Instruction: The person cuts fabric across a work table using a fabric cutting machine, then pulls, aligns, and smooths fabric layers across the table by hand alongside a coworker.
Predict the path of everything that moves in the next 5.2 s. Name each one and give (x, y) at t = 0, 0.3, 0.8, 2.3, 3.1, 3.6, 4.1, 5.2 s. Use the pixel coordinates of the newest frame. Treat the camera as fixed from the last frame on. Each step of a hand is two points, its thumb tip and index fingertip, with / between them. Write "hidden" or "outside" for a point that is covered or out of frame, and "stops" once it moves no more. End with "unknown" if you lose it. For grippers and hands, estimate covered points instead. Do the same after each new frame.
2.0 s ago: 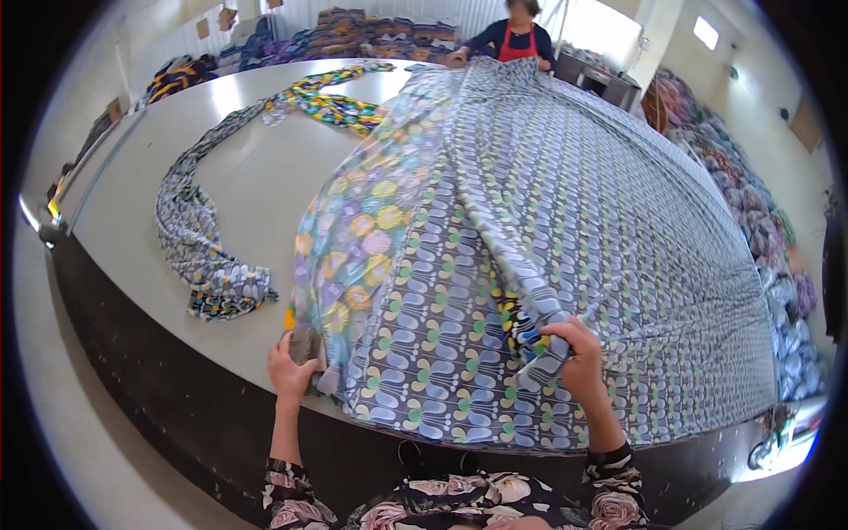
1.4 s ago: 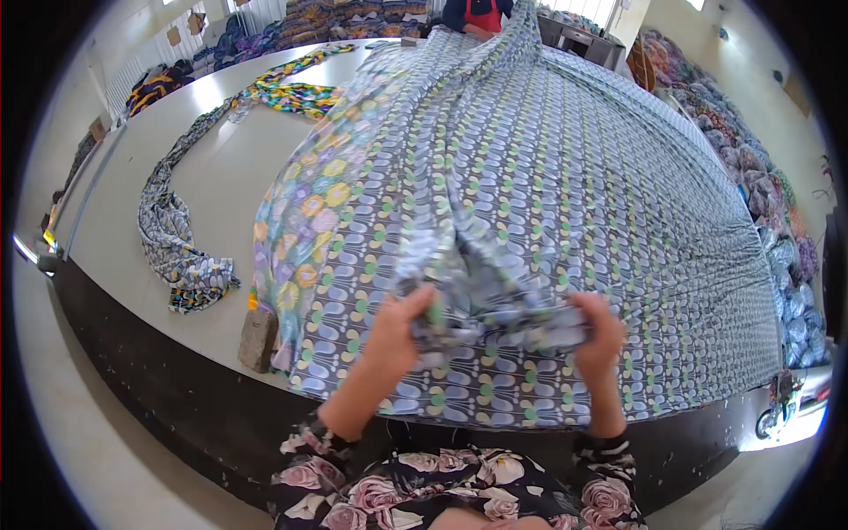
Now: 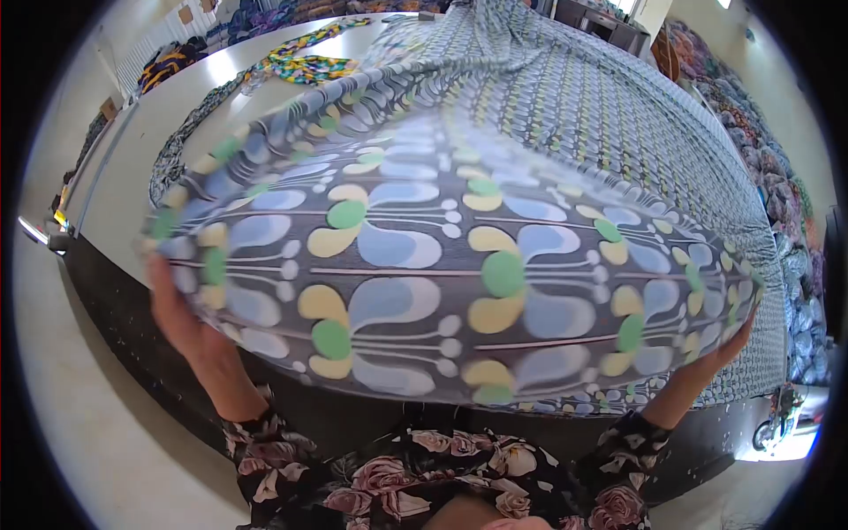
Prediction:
gray stone weight: (258, 306) (258, 306) (258, 306) (261, 293) (395, 351) stops
gray floral patterned fabric sheet: (457, 238) (468, 238) (453, 270) (461, 232) (544, 239) (622, 276) (641, 298) (719, 307)
left hand: (162, 254)/(175, 226) (299, 308)/(300, 297) (310, 334)/(304, 314) (267, 307)/(247, 288) (497, 390)/(501, 366) (558, 413)/(568, 396) (551, 410)/(553, 400) (691, 406)/(689, 395)
right hand: (736, 316)/(743, 287) (667, 347)/(663, 353) (638, 387)/(641, 392) (628, 389)/(632, 391) (628, 389)/(628, 404) (722, 325)/(711, 315) (717, 388)/(717, 384) (790, 339)/(785, 331)

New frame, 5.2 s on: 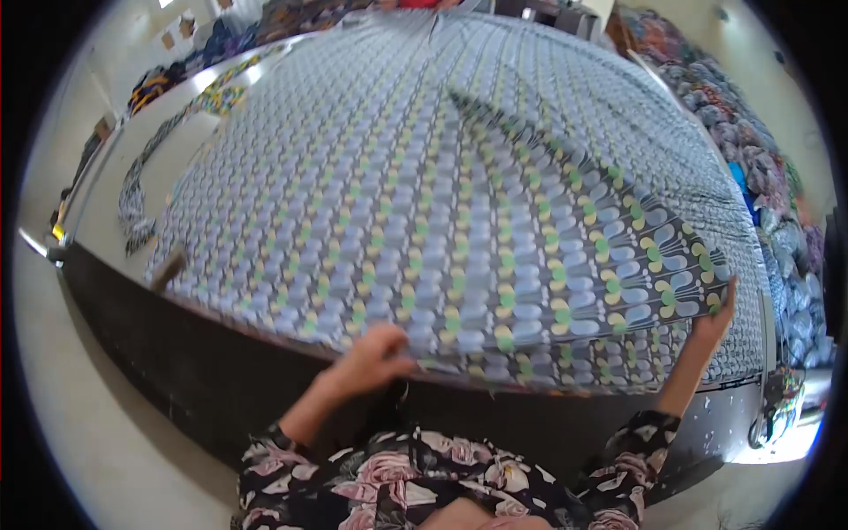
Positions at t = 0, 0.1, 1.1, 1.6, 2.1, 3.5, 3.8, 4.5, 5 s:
gray floral patterned fabric sheet: (450, 212) (477, 246) (501, 240) (622, 222) (684, 280) (723, 264) (723, 268) (755, 297) (757, 290)
left hand: (408, 364)/(403, 346) (383, 353)/(383, 339) (304, 321)/(298, 316) (644, 389)/(647, 372) (640, 386)/(643, 375) (742, 370)/(745, 359) (741, 371)/(744, 362) stops
right hand: (728, 280)/(718, 269) (722, 334)/(725, 320) (664, 371)/(671, 376) (704, 300)/(692, 293) (773, 337)/(770, 331) (780, 346)/(785, 341) (776, 361)/(774, 359) (754, 428)/(751, 426) (766, 332)/(764, 329)

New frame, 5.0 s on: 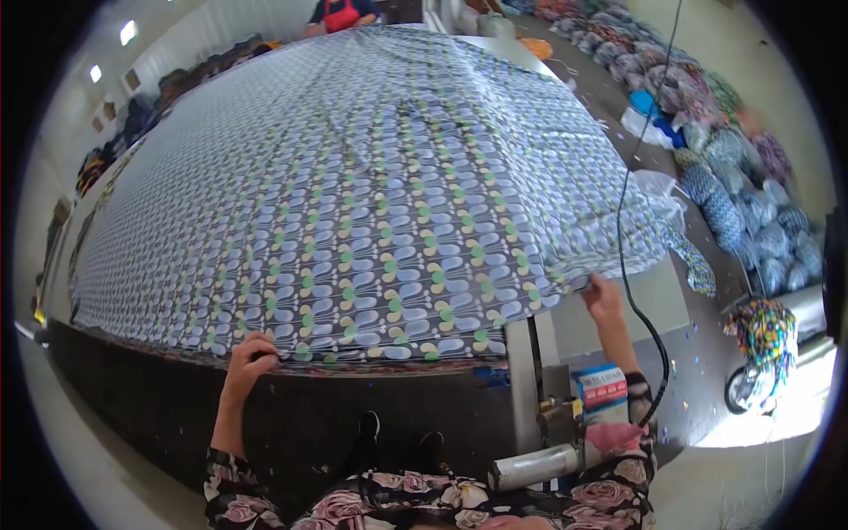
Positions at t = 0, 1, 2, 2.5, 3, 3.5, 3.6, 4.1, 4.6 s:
gray floral patterned fabric sheet: (351, 205) (379, 234) (383, 202) (417, 225) (430, 220) (353, 174) (344, 169) (330, 159) (324, 170)
fabric cutting machine with blue handle: (583, 431) (583, 431) (583, 431) (590, 426) (607, 413) (532, 191) (511, 145) (443, 26) (443, 26)
left hand: (273, 361)/(273, 356) (272, 356)/(273, 352) (492, 358)/(505, 344) stops
right hand: (595, 272)/(590, 267) (625, 320)/(621, 318) (615, 332)/(608, 330) (581, 471)/(563, 480) (583, 494)/(559, 488) (554, 259)/(533, 273) (536, 184)/(517, 195) (592, 283)/(609, 281) (562, 320)/(559, 329)

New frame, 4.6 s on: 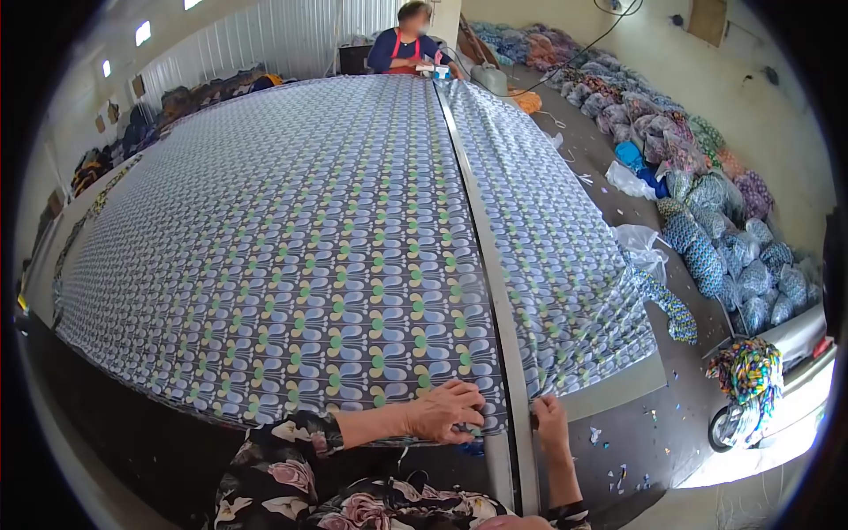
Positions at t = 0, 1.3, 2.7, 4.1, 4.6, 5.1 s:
gray floral patterned fabric sheet: (311, 252) (266, 254) (266, 254) (104, 283) (80, 283) (75, 281)
gray floral patterned fabric sheet: (556, 252) (538, 224) (451, 271) (95, 263) (72, 254) (64, 267)
fabric cutting machine with blue handle: (436, 69) (518, 361) (550, 498) hidden hidden hidden
left hand: (467, 438)/(481, 424) (482, 392)/(489, 388) (298, 327)/(313, 320) (93, 341)/(89, 334) (82, 366)/(78, 357) (65, 341)/(64, 336)
right hand: (536, 399)/(533, 407) (605, 385)/(603, 390) (645, 406)/(641, 412) (98, 303)/(94, 302) (80, 276)/(78, 275) (68, 295)/(65, 291)

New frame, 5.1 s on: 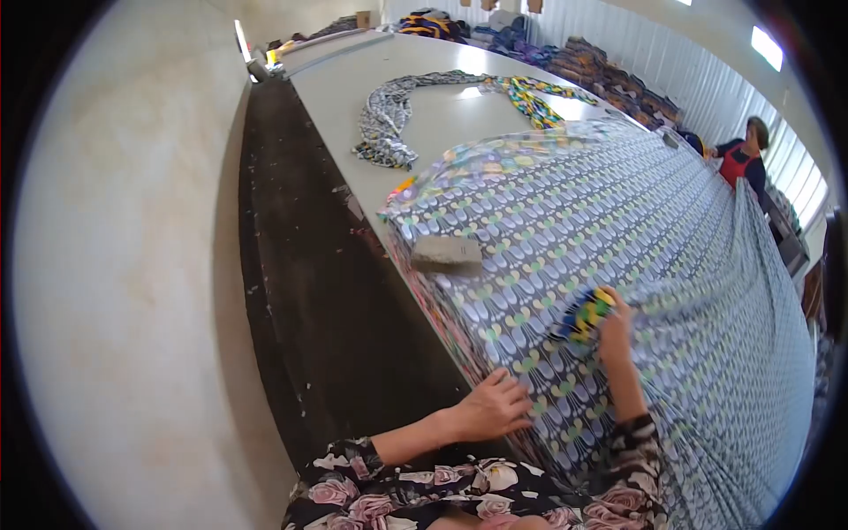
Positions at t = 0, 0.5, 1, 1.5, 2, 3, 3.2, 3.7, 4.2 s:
gray stone weight: (447, 254) (462, 255) (407, 183) (394, 196) stops
gray floral patterned fabric sheet: (570, 245) (509, 217) (509, 217) (509, 217) (509, 217) (509, 217) (509, 217) (509, 217) hidden
gray floral patterned fabric sheet: (716, 344) (634, 213) (612, 172) (629, 193) (681, 269) (605, 258) (584, 255) (568, 183) (545, 274)
left hand: (522, 418)/(528, 400) (448, 271)/(466, 238) (405, 189)/(410, 171) (430, 191)/(439, 186) (507, 201)/(517, 201) (425, 212)/(440, 213) (419, 217)/(432, 216) (437, 113)/(446, 115) (420, 211)/(427, 205)
right hand: (603, 316)/(595, 289) (531, 232)/(526, 217) (521, 241)/(523, 226) (513, 243)/(512, 219) (579, 353)/(574, 346) (698, 448)/(700, 433) (695, 485)/(697, 470) (749, 436)/(763, 426) (631, 489)/(632, 489)

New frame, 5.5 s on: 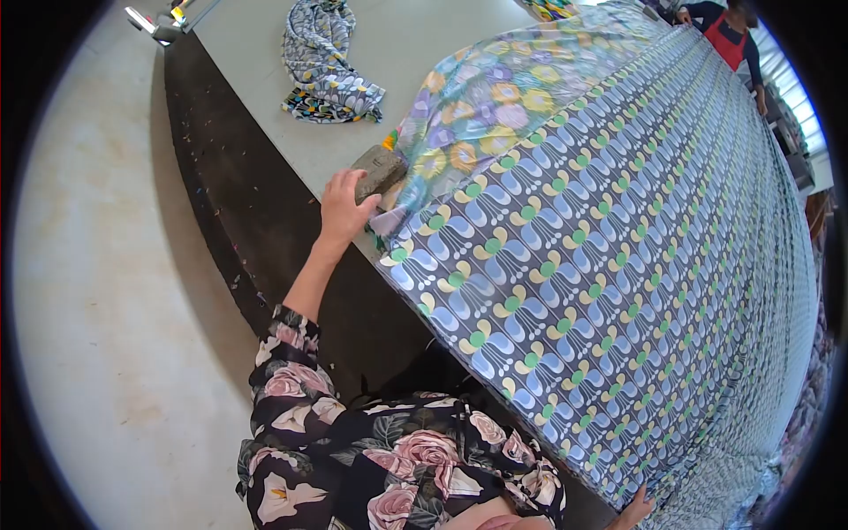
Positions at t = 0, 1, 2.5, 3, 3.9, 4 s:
gray stone weight: (376, 174) (526, 351) (533, 384) stops
gray floral patterned fabric sheet: (616, 272) (623, 299) (685, 433) (713, 484) (715, 486) (719, 502)
left hand: (376, 198)/(364, 175) (508, 383)/(535, 338) (646, 515)/(651, 509) outside/(648, 529) outside outside
right hand: (641, 487)/(656, 486) (644, 490)/(647, 488) (660, 527)/outside (717, 524)/(719, 517) outside outside

